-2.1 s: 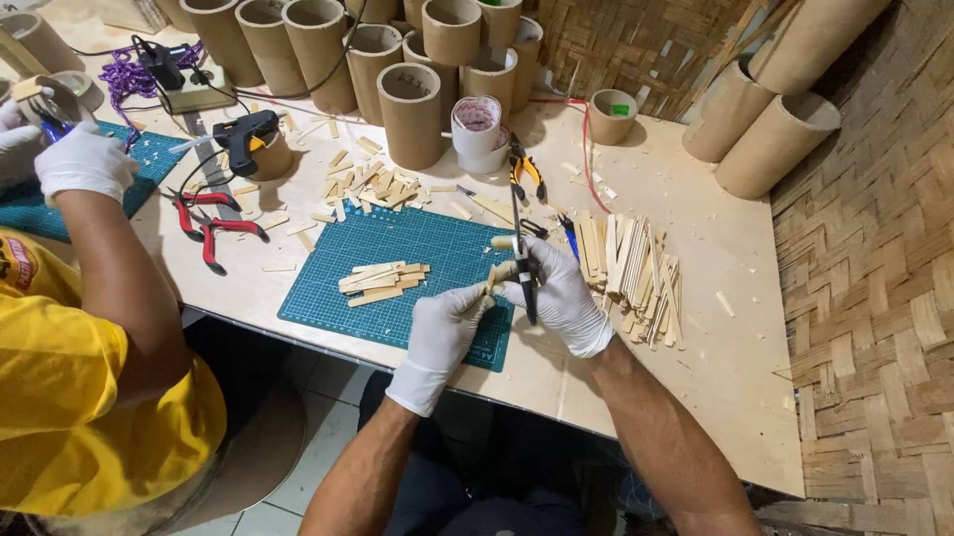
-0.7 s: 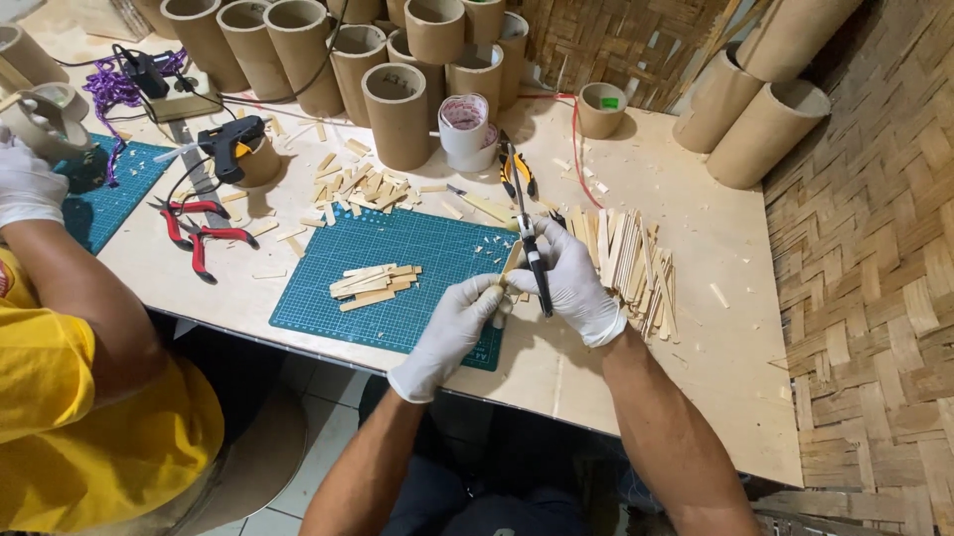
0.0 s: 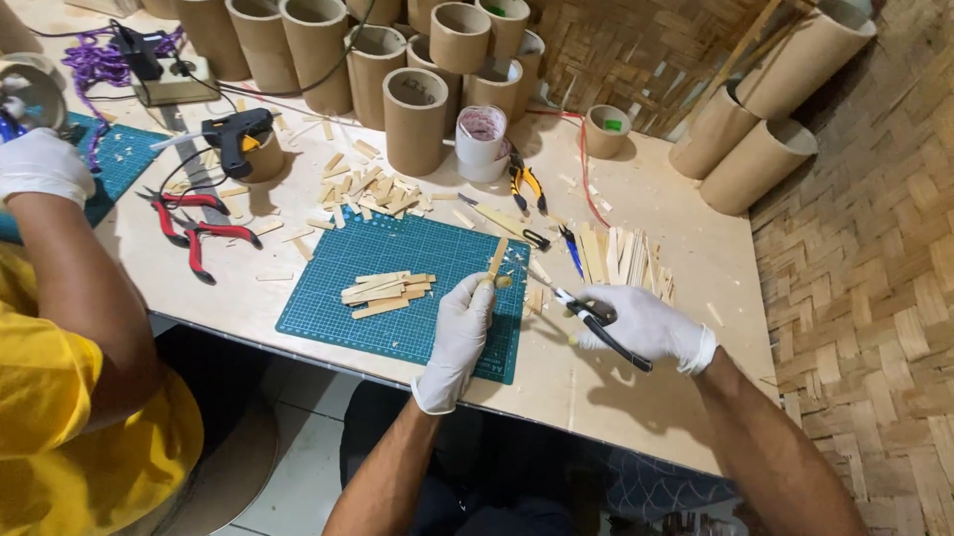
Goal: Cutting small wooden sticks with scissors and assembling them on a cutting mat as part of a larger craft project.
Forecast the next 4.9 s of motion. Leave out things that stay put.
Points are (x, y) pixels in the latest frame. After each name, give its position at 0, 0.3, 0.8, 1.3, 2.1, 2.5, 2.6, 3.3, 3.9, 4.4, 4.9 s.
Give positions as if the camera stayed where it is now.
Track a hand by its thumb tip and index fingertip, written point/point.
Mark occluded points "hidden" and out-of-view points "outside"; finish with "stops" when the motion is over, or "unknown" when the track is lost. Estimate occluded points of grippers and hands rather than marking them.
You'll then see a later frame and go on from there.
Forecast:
black and white scissors: (568, 302) (550, 305) (541, 298) (535, 295) (533, 294) (529, 297) (525, 299) (517, 302) (514, 301) (551, 275) (591, 269)
flat wooden stick: (496, 262) (509, 269) (508, 268) (505, 266) (504, 265) (503, 270) (499, 272) (491, 276) (488, 276) (489, 295) (389, 275)
left hand: (490, 280)/(503, 279) (499, 289)/(512, 285) (502, 289)/(517, 285) (498, 293)/(508, 291) (500, 293)/(503, 298) (495, 300)/(502, 298) (494, 304)/(501, 299) (489, 306)/(497, 304) (487, 307)/(496, 305) (488, 302)/(504, 302) (371, 286)/(383, 277)
right hand: (571, 339)/(569, 310) (549, 344)/(548, 321) (543, 328)/(542, 309) (537, 330)/(536, 307) (531, 324)/(534, 309) (529, 329)/(532, 314) (528, 335)/(527, 320) (523, 333)/(533, 332) (525, 328)/(535, 326) (550, 304)/(539, 290) (576, 299)/(570, 278)

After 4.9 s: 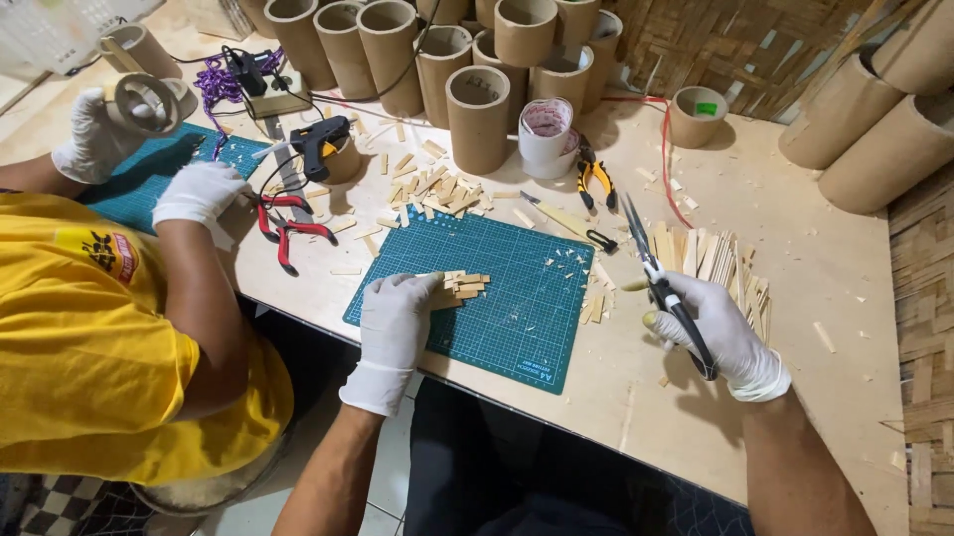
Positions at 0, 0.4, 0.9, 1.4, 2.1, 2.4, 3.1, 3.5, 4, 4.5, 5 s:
black and white scissors: (657, 283) (694, 276) (778, 243) (737, 250) (772, 239) (744, 244) (756, 245) (745, 244) (753, 240) (777, 244) (642, 230)
flat wooden stick: hidden hidden hidden hidden hidden hidden (691, 292) hidden hidden hidden (577, 290)
left hand: (429, 287)/(441, 279) (434, 284)/(444, 271) (585, 307)/(587, 283) (699, 264)/(683, 260) (701, 276)/(687, 271) (697, 277)/(684, 265) (690, 286)/(688, 271) (678, 290)/(681, 264) (504, 274)/(505, 267) (439, 286)/(428, 289) (528, 298)/(526, 263)
right hand: (637, 316)/(634, 291) (658, 312)/(666, 294) (752, 269)/(779, 242) (723, 266)/(738, 252) (718, 261)/(749, 230) (698, 266)/(728, 234) (701, 267)/(734, 237) (699, 262)/(738, 239) (705, 259)/(739, 234) (723, 251)/(769, 232) (581, 265)/(605, 226)

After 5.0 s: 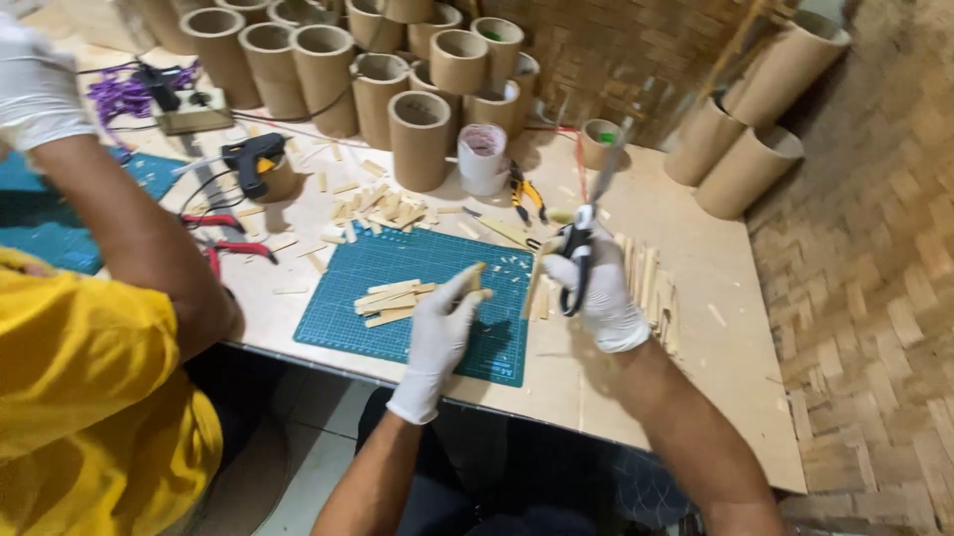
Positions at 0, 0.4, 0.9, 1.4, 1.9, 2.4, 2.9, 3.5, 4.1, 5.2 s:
black and white scissors: (583, 226) (518, 256) (531, 262) (504, 278) (497, 286) (489, 291) (494, 285) (513, 264) (509, 272) (506, 274)
flat wooden stick: (532, 283) (486, 295) (491, 301) (469, 307) (469, 302) (468, 305) (470, 298) (494, 304) (489, 297) (493, 291)
short wooden stick piece: (471, 278) (483, 303) (487, 312) (467, 313) (467, 308) (465, 311) (468, 307) (493, 325) (488, 313) hidden
left hand: (486, 296)/(482, 264) (484, 307)/(488, 285) (494, 318)/(495, 299) (470, 320)/(473, 308) (470, 320)/(469, 307) (475, 319)/(468, 307) (475, 312)/(468, 303) (496, 314)/(506, 323) (494, 335)/(494, 313) (492, 311)/(500, 326)
right hand: (535, 260)/(551, 225) (481, 285)/(487, 241) (491, 289)/(491, 248) (467, 308)/(473, 258) (469, 316)/(469, 260) (472, 316)/(469, 258) (469, 315)/(480, 245) (487, 315)/(487, 255) (483, 313)/(484, 262) (482, 312)/(486, 251)

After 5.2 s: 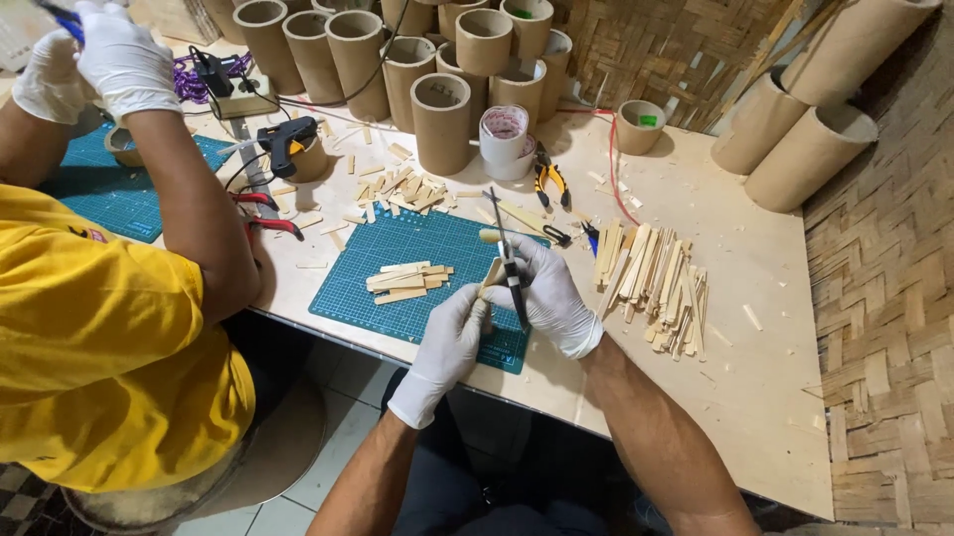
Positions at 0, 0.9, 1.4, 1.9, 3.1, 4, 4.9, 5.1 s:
black and white scissors: (507, 259) (557, 249) (549, 301) (522, 295) (505, 285) (501, 287) stops
left hand: (490, 296)/(498, 311) (473, 278)/(491, 285) (477, 284)/(490, 294) (480, 289)/(492, 296) (477, 294)/(482, 299) stops
right hand: (479, 296)/(488, 235) (533, 303)/(527, 261) (551, 330)/(545, 310) (526, 329)/(525, 305) (504, 317)/(507, 295) (502, 313)/(509, 299) stops

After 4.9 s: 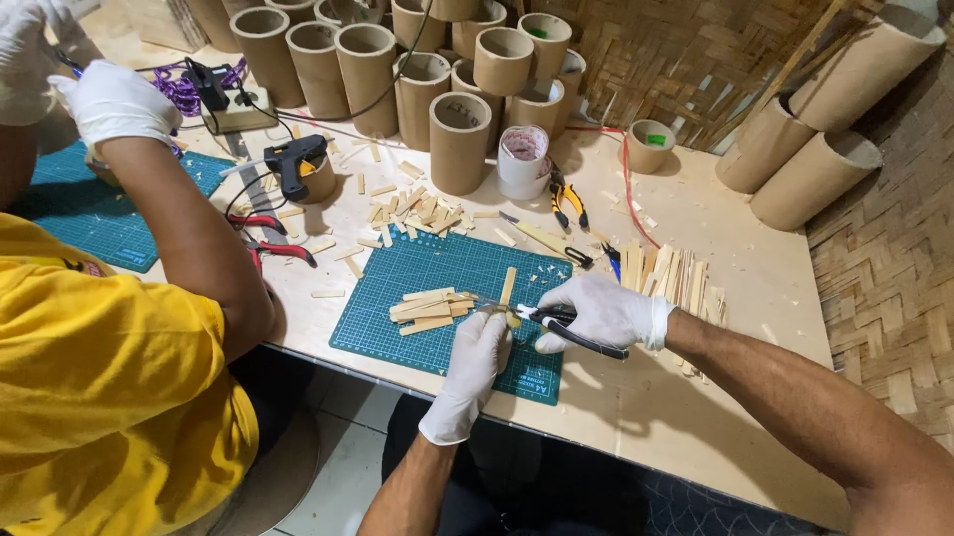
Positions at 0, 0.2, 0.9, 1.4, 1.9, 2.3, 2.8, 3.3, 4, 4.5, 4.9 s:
black and white scissors: (532, 314) (530, 313) (633, 273) (695, 241) (672, 246) (679, 239) (791, 233) (752, 229) (679, 245) (644, 246) (620, 238)
flat wooden stick: (507, 289) (506, 289) (517, 314) (436, 292) hidden hidden hidden hidden hidden hidden hidden
flat wooden stick: hidden hidden hidden hidden hidden hidden hidden hidden (647, 307) (619, 313) (587, 304)
short wooden stick piece: hidden hidden hidden hidden hidden hidden hidden hidden hidden (417, 288) (461, 283)
left hand: (505, 321)/(513, 325) (503, 320)/(511, 324) (515, 319)/(527, 301) (434, 294)/(436, 292) (442, 305)/(433, 294) (561, 313)/(569, 302) (632, 263)/(624, 263) (572, 288)/(580, 273) (418, 299)/(424, 297) (409, 292)/(414, 274) (486, 299)/(472, 265)
right hand: (534, 346)/(547, 330) (535, 348)/(548, 333) (616, 306)/(623, 271) (674, 269)/(691, 240) (656, 274)/(680, 247) (672, 260)/(674, 250) (742, 258)/(768, 229) (707, 259)/(731, 229) (646, 273)/(663, 240) (610, 282)/(628, 243) (580, 279)/(591, 232)

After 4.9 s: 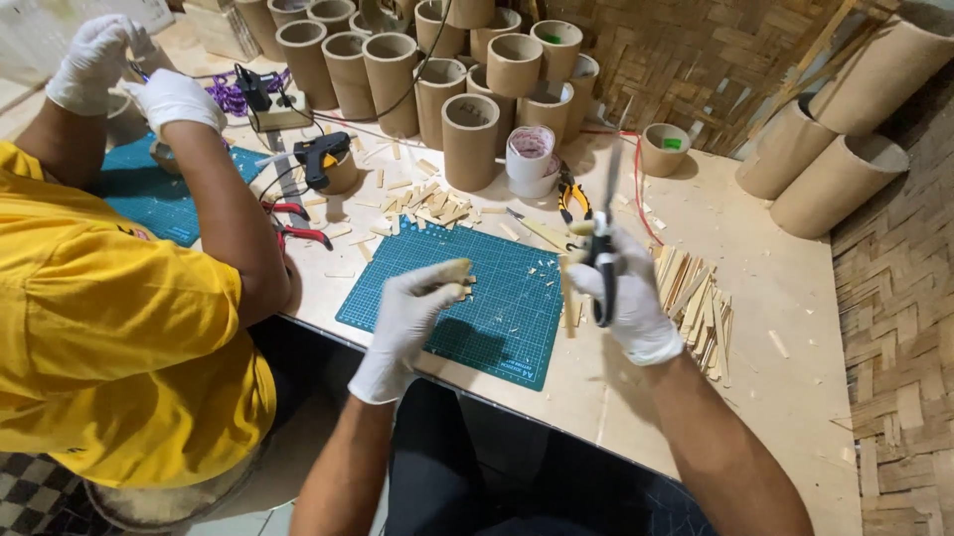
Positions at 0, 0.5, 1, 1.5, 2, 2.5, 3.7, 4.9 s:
black and white scissors: (602, 234) (565, 233) (555, 242) (519, 259) (521, 257) (514, 266) (532, 262) (550, 251)
flat wooden stick: (568, 296) (520, 297) (521, 298) (507, 279) (507, 279) (500, 284) (515, 277) (532, 269)
short wooden stick piece: (453, 271) (512, 317) (521, 314) (504, 288) (502, 286) (497, 288) (512, 286) hidden
left hand: (474, 287)/(465, 256) (526, 320)/(529, 300) (536, 326)/(537, 311) (510, 305)/(507, 289) (512, 306)/(508, 293) (511, 302)/(506, 289) (521, 301)/(513, 292) (522, 292)/(540, 297)
right hand: (561, 271)/(576, 227) (521, 265)/(533, 231) (516, 273)/(526, 234) (493, 286)/(509, 246) (492, 287)/(505, 245) (495, 298)/(506, 253) (507, 297)/(521, 238) (523, 288)/(536, 250)

